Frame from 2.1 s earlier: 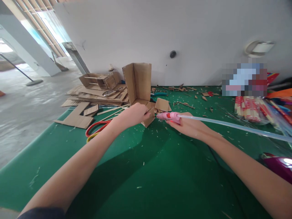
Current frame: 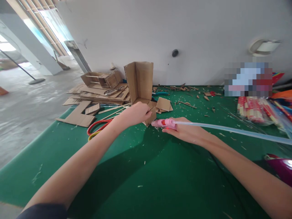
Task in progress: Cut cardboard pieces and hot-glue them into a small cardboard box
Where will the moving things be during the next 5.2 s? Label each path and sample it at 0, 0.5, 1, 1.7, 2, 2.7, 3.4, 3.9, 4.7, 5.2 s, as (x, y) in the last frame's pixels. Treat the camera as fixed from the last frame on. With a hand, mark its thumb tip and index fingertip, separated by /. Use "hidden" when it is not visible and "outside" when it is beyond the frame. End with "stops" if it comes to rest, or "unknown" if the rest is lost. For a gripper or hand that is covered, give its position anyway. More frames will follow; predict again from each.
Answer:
pink hot glue gun: (166, 123) (162, 127) (167, 123) (192, 100) (193, 101) (193, 101) (192, 102) (195, 101) stops
small L-shaped cardboard assembly: (151, 116) (151, 116) (150, 116) (147, 117) (149, 117) (150, 121) (151, 121) (148, 122) stops
cardboard square with black print on one side: (163, 104) (163, 104) (163, 104) (163, 104) (163, 104) (163, 104) (163, 104) (163, 103) (172, 94) (177, 97)
left hand: (152, 112)/(144, 119) (152, 111)/(144, 119) (151, 111)/(144, 119) (139, 118)/(146, 111) (142, 125)/(147, 116) (150, 113)/(152, 112) (150, 111)/(153, 111) (147, 113)/(153, 108) (143, 113)/(148, 107) (145, 113)/(149, 106)
right hand: (164, 130)/(156, 124) (159, 134)/(160, 133) (164, 128)/(162, 126) (188, 106)/(189, 109) (189, 105)/(188, 104) unknown

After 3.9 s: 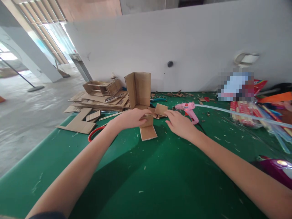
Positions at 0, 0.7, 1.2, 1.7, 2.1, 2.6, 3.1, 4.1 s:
cardboard square with black print on one side: (161, 110) (168, 102) (172, 105) (162, 116) (167, 114) (157, 108) (163, 104) (158, 112)
scissors with red and yellow handles: (98, 131) (98, 131) (98, 131) (98, 131) (98, 131) (98, 131) (115, 129) (104, 98)
left hand: (146, 120)/(151, 115) (143, 120)/(147, 113) (144, 119)/(148, 113) (145, 118)/(149, 112) (160, 119)/(165, 102) (154, 107)/(155, 107) (127, 127)/(124, 123) (107, 73)/(122, 66)
right hand: (168, 120)/(164, 115) (176, 104)/(176, 98) (165, 111)/(167, 109) (158, 123)/(158, 119) (170, 120)/(159, 115) (170, 105)/(163, 113) (165, 110)/(166, 109) (161, 125)/(154, 121)

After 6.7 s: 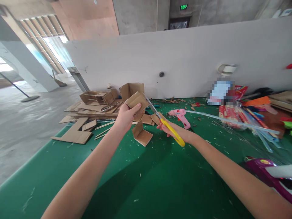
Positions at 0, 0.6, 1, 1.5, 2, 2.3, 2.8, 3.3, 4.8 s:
cardboard square with black print on one side: (138, 104) (137, 104) (138, 103) (138, 104) (139, 104) (139, 104) (141, 104) (142, 106) (158, 114)
scissors with red and yellow handles: (161, 119) (160, 120) (161, 120) (162, 123) (161, 123) (162, 123) (163, 122) (163, 123) (174, 106)
left hand: (142, 104)/(139, 99) (142, 104)/(138, 98) (142, 104)/(137, 99) (144, 105)/(138, 101) (146, 106)/(140, 102) (146, 106)/(141, 102) (147, 106)/(142, 101) (149, 108)/(144, 102) (158, 127)/(159, 124)
right hand: (159, 127)/(159, 130) (159, 127)/(158, 128) (159, 126)/(159, 129) (158, 128)/(160, 130) (157, 128)/(162, 132) (157, 128)/(163, 132) (158, 127)/(164, 131) (157, 127)/(165, 133) (171, 113)/(173, 124)

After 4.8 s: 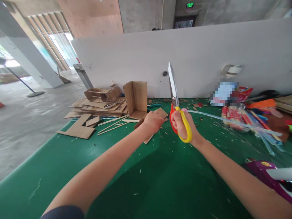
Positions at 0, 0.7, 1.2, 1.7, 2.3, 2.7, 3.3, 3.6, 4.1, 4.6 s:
small L-shaped cardboard assembly: (146, 137) (146, 137) (146, 137) (142, 123) (150, 122) (151, 124) (149, 127) (152, 129) stops
cardboard square with black print on one side: (160, 113) (160, 113) (160, 113) (160, 113) (160, 113) (158, 112) (158, 122) (156, 122) (156, 124) (158, 118)
scissors with red and yellow handles: (176, 105) (188, 96) (168, 112) (160, 132) (139, 140) stops
right hand: (174, 111)/(175, 123) (187, 101)/(181, 115) (164, 118)/(177, 124) (166, 136)/(171, 135) (161, 116)/(160, 119) (161, 118)/(164, 114) (162, 121)/(161, 119) (160, 123)/(159, 121) (160, 124)/(159, 123) (162, 120)/(159, 118)

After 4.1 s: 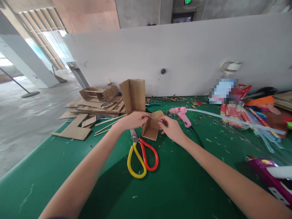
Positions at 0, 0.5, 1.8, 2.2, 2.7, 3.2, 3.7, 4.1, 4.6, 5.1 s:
cardboard square with black print on one side: (155, 123) (157, 117) (142, 101) (151, 103) (144, 98) (159, 110) (140, 99) (138, 99) stops
scissors with red and yellow handles: (136, 141) (136, 141) (136, 146) (129, 146) (169, 109) (171, 100) (163, 116) (162, 118) stops
left hand: (148, 118)/(149, 122) (151, 110)/(151, 108) (142, 105)/(140, 99) (145, 116)/(145, 105) (131, 103)/(141, 99) (157, 114)/(155, 101) (140, 99)/(138, 100) (139, 99)/(135, 101) stops
right hand: (159, 123)/(158, 122) (161, 119)/(158, 118) (149, 162)/(146, 152) (140, 166)/(139, 152) (154, 125)/(157, 122) (159, 118)/(166, 113) (165, 127)/(161, 121) (166, 129)/(159, 122) (166, 130)/(158, 121) (164, 132)/(158, 123)

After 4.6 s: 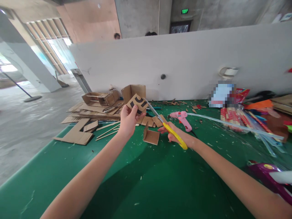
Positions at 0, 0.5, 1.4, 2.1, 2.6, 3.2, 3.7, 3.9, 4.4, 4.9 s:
cardboard square with black print on one side: (138, 105) (139, 106) (139, 105) (138, 105) (139, 105) (139, 105) (142, 106) stops
scissors with red and yellow handles: (163, 123) (162, 124) hidden (161, 125) (162, 125) (163, 126) (164, 128) stops
left hand: (138, 104)/(136, 105) (139, 105)/(136, 107) (139, 105)/(137, 107) (139, 105)/(136, 106) (140, 106)/(137, 107) (140, 106)/(138, 108) (143, 108)/(141, 108) stops

